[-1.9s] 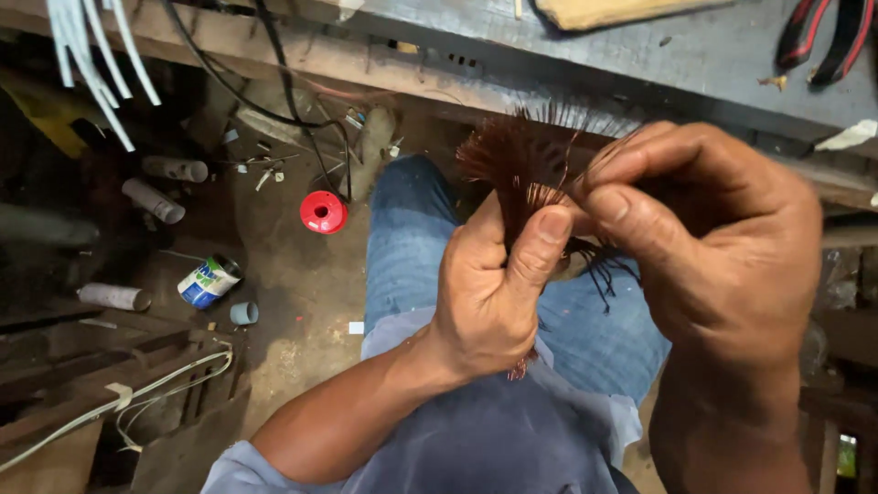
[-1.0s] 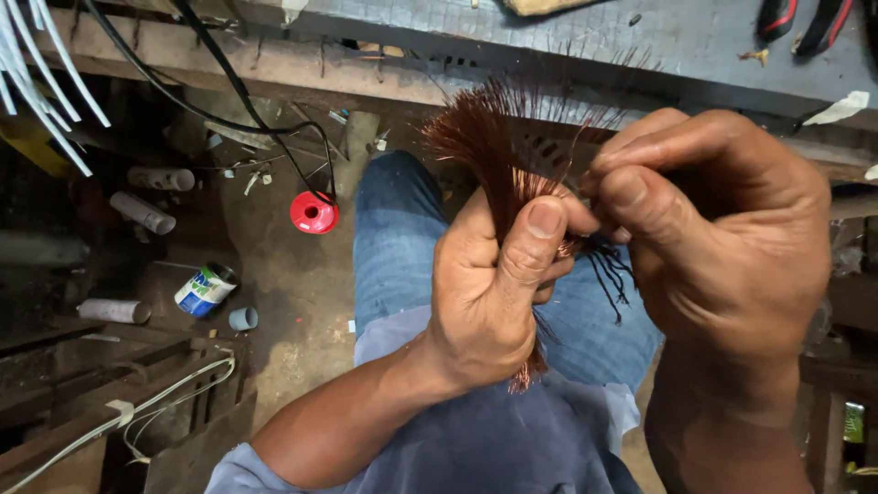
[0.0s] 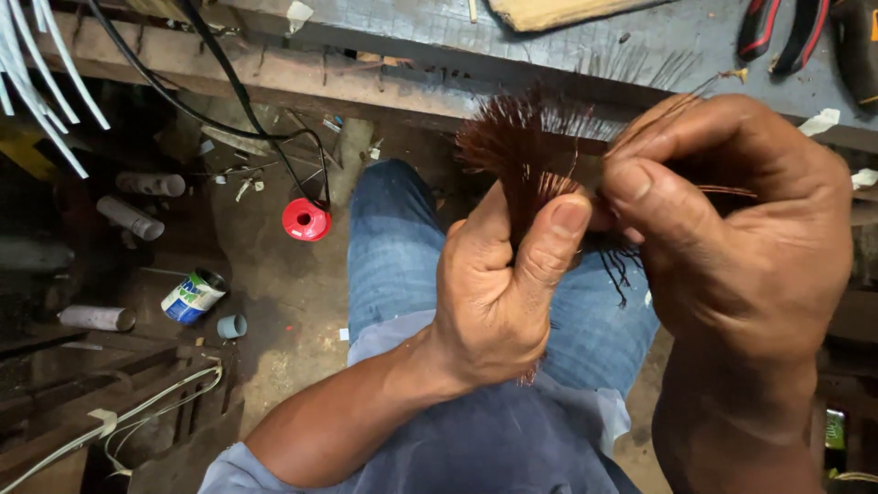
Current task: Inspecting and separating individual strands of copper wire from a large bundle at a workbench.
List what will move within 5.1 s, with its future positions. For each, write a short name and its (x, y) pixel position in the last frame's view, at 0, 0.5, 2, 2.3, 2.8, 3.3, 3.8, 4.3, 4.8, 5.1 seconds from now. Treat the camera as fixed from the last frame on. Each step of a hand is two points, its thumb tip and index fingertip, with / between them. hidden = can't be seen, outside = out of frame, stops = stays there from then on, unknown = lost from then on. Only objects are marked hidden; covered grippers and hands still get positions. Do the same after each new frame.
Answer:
bundle of copper wire strands: (527, 184) (526, 184) (520, 184) (514, 182) (511, 180) (510, 181) (506, 180) (503, 178) (519, 182) (523, 184)
left hand: (571, 217)/(591, 206) (574, 209)/(598, 202) (563, 217)/(591, 229) (555, 214)/(582, 215) (553, 211)/(585, 221) (552, 211)/(584, 218) (547, 208)/(578, 213) (546, 208)/(577, 220) (560, 207)/(582, 203) (567, 213)/(588, 195)
right hand: (621, 179)/(637, 169) (629, 199)/(651, 158) (658, 150)/(679, 130) (657, 154)/(673, 127) (661, 151)/(673, 132) (677, 152)/(673, 134) (667, 151)/(666, 132) (637, 180)/(657, 165) (615, 178)/(645, 147) (625, 159)/(638, 142)

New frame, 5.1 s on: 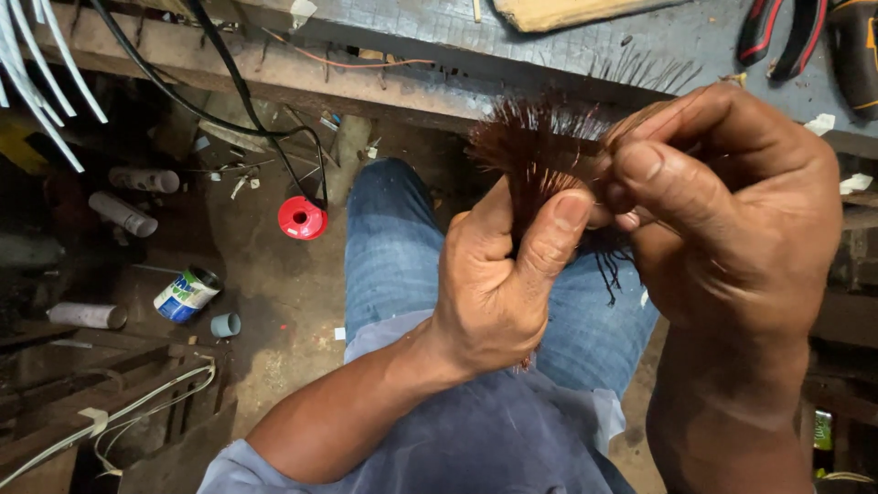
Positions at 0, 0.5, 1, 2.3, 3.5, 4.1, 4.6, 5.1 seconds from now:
bundle of copper wire strands: (531, 181) (533, 183) (520, 177) (523, 176) (511, 167) (483, 165) (500, 165) (526, 163)
left hand: (576, 210)/(596, 193) (575, 209)/(599, 190) (561, 204)/(588, 218) (565, 206)/(596, 208) (551, 189)/(570, 184) (528, 188)/(545, 167) (549, 186)/(546, 171) (567, 190)/(562, 180)
right hand: (634, 157)/(647, 141) (632, 157)/(645, 150) (637, 164)/(644, 150) (625, 158)/(636, 145) (591, 192)/(627, 173) (603, 185)/(634, 173) (626, 179)/(652, 152) (592, 191)/(589, 186)

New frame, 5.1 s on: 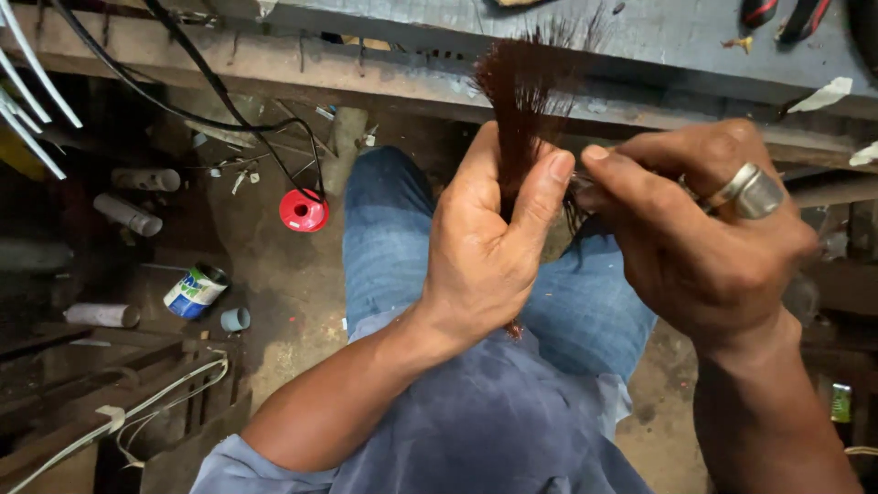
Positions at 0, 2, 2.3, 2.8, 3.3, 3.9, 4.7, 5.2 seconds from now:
bundle of copper wire strands: (519, 143) (551, 226) (558, 230) (537, 236) (529, 223) (528, 204) (522, 189) (529, 200)
left hand: (562, 170)/(558, 159) (589, 256)/(588, 243) (592, 263)/(589, 252) (592, 261)/(589, 257) (579, 257)/(582, 259) (591, 232)/(588, 235) (580, 226)/(574, 234) (586, 239)/(601, 233)
right hand: (593, 170)/(587, 164) (620, 234)/(620, 277) (643, 253)/(635, 287) (615, 273)/(612, 297) (622, 268)/(629, 267) (666, 221)/(643, 268) (607, 260)/(667, 218) (656, 240)/(636, 275)

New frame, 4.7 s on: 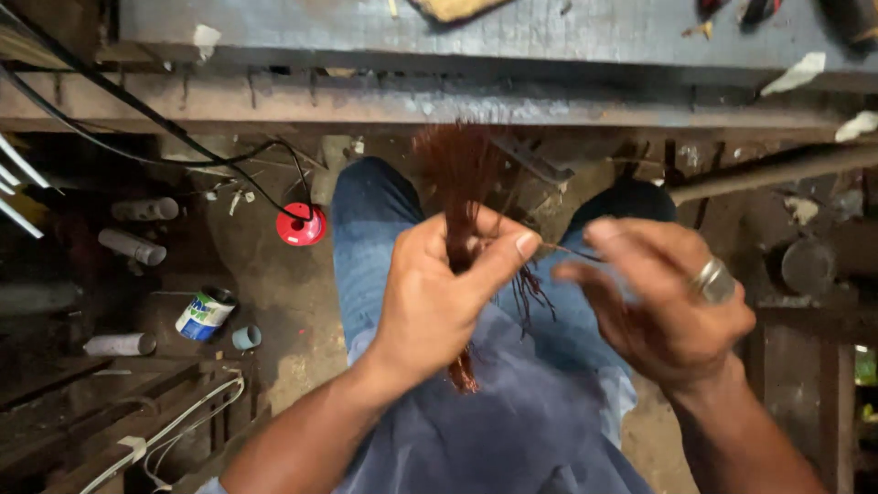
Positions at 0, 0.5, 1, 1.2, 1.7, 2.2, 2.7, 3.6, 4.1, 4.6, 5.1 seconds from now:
bundle of copper wire strands: (461, 220) (465, 232) (448, 208) (436, 204) (420, 202) (426, 202) (423, 201) (431, 192) (459, 201) (449, 200) (441, 191)
left hand: (521, 250)/(520, 256) (526, 265)/(541, 255) (495, 229)/(536, 237) (484, 224)/(527, 232) (471, 218)/(514, 227) (477, 221)/(508, 225) (475, 213)/(512, 229) (456, 220)/(499, 215) (479, 238)/(521, 214) (469, 235)/(516, 211) (470, 222)/(511, 228)
right hand: (557, 277)/(604, 231) (601, 251)/(587, 289) (681, 183)/(673, 191) (674, 157)/(682, 130) (545, 168)/(561, 143) (526, 179)/(543, 149) (530, 179)/(551, 162) (534, 181)/(543, 152) (535, 169)/(525, 146) (535, 162)/(528, 144) (546, 175)/(530, 154)

